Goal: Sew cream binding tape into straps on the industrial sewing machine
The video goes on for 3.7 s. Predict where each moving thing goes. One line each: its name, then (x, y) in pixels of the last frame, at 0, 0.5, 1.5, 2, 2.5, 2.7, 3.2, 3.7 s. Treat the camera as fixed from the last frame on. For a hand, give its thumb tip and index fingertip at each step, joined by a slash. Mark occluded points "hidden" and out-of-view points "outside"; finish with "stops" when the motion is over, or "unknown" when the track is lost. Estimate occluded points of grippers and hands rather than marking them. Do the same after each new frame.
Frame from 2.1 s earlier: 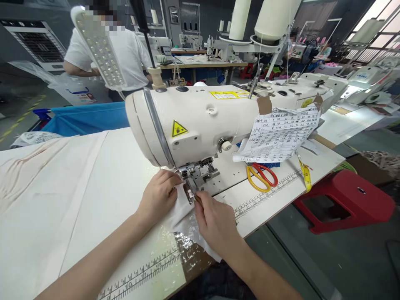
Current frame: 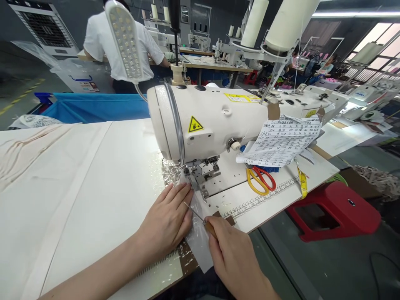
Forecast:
wooden-handled awl: (206, 223) (199, 214) (221, 211) (224, 209) (225, 209) (226, 208) (213, 214) (193, 199)
sheer white fabric piece: (198, 225) (192, 214) (184, 192) (177, 180) (175, 176) (174, 175) (169, 168) (168, 165)
left hand: (190, 210)/(197, 192) (186, 200)/(191, 185) (191, 204)/(194, 189) (191, 206)/(194, 190) (191, 206)/(195, 191) (191, 207)/(194, 191) (188, 198)/(191, 183) (183, 194)/(189, 183)
right hand: (215, 232)/(203, 224) (207, 222)/(197, 216) (222, 218)/(215, 220) (223, 215)/(217, 218) (224, 215)/(217, 215) (225, 215)/(221, 204) (213, 223)/(205, 219) (193, 209)/(187, 199)

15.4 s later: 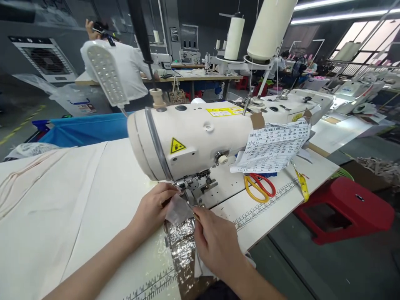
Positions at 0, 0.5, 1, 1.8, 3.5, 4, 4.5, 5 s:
wooden-handled awl: (194, 215) (194, 211) (192, 210) (192, 210) hidden (229, 262) (218, 247) (207, 230)
sheer white fabric piece: (182, 213) (182, 212) (181, 213) (183, 213) (211, 256) (208, 278) (203, 272) (197, 260)
left hand: (177, 195)/(181, 197) (178, 195)/(180, 197) (180, 194)/(179, 194) (179, 194)/(181, 193) (174, 211)/(185, 196) (175, 206)/(186, 195) stops

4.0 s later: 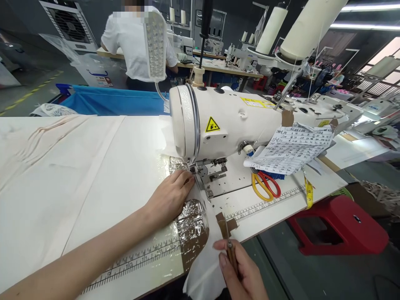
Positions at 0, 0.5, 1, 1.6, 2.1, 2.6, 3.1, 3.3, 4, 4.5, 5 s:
wooden-handled awl: (229, 245) (222, 229) (215, 213) (209, 204) (173, 246) (204, 195) (203, 193) (202, 193) (203, 193) (202, 196) (223, 248)
sheer white fabric piece: (209, 254) (205, 248) (201, 236) (196, 228) (178, 221) (191, 209) (189, 207) (188, 206) (188, 207) (188, 210) (200, 239)
left hand: (185, 187)/(196, 180) (184, 186)/(196, 179) (185, 187)/(194, 180) (186, 187)/(193, 179) (190, 179)/(189, 183) (190, 175)/(190, 178) (189, 174)/(190, 178) (190, 174)/(189, 178) (190, 174)/(187, 178) (186, 180)/(194, 183) (190, 196)/(198, 184)
right hand: (221, 250)/(214, 249) (218, 237)/(210, 230) (214, 220)/(204, 216) (208, 210)/(200, 207) (183, 246)/(169, 232) (209, 202)/(203, 193) (207, 200)/(201, 191) (206, 201)/(200, 192) (206, 201)/(201, 191) (206, 207)/(203, 193) (228, 258)/(217, 248)

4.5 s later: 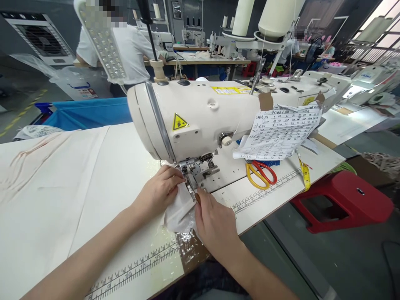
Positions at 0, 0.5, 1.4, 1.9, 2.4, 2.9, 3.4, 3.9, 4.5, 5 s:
wooden-handled awl: (196, 195) (220, 244) (215, 227) (208, 221) (200, 212) (199, 213) (223, 208) (224, 209) (225, 209) (213, 204)
sheer white fabric piece: (182, 212) (197, 238) (201, 235) (198, 227) (192, 216) (189, 212) (180, 190) (173, 179) (170, 175) (168, 171)
left hand: (177, 182)/(187, 183) (183, 197)/(190, 184) (189, 203)/(191, 184) (189, 207)/(193, 190) (184, 198)/(187, 181) (185, 200)/(190, 186) (190, 204)/(193, 188) (189, 205)/(193, 190) (189, 208)/(193, 191) (187, 200)/(189, 183)
right hand: (201, 206)/(196, 192) (227, 253)/(214, 245) (224, 235)/(210, 226) (217, 229)/(204, 223) (208, 219)/(198, 213) (206, 223)/(196, 216) (222, 213)/(214, 210) (222, 214)/(214, 211) (222, 216)/(214, 210) (216, 214)/(208, 199)

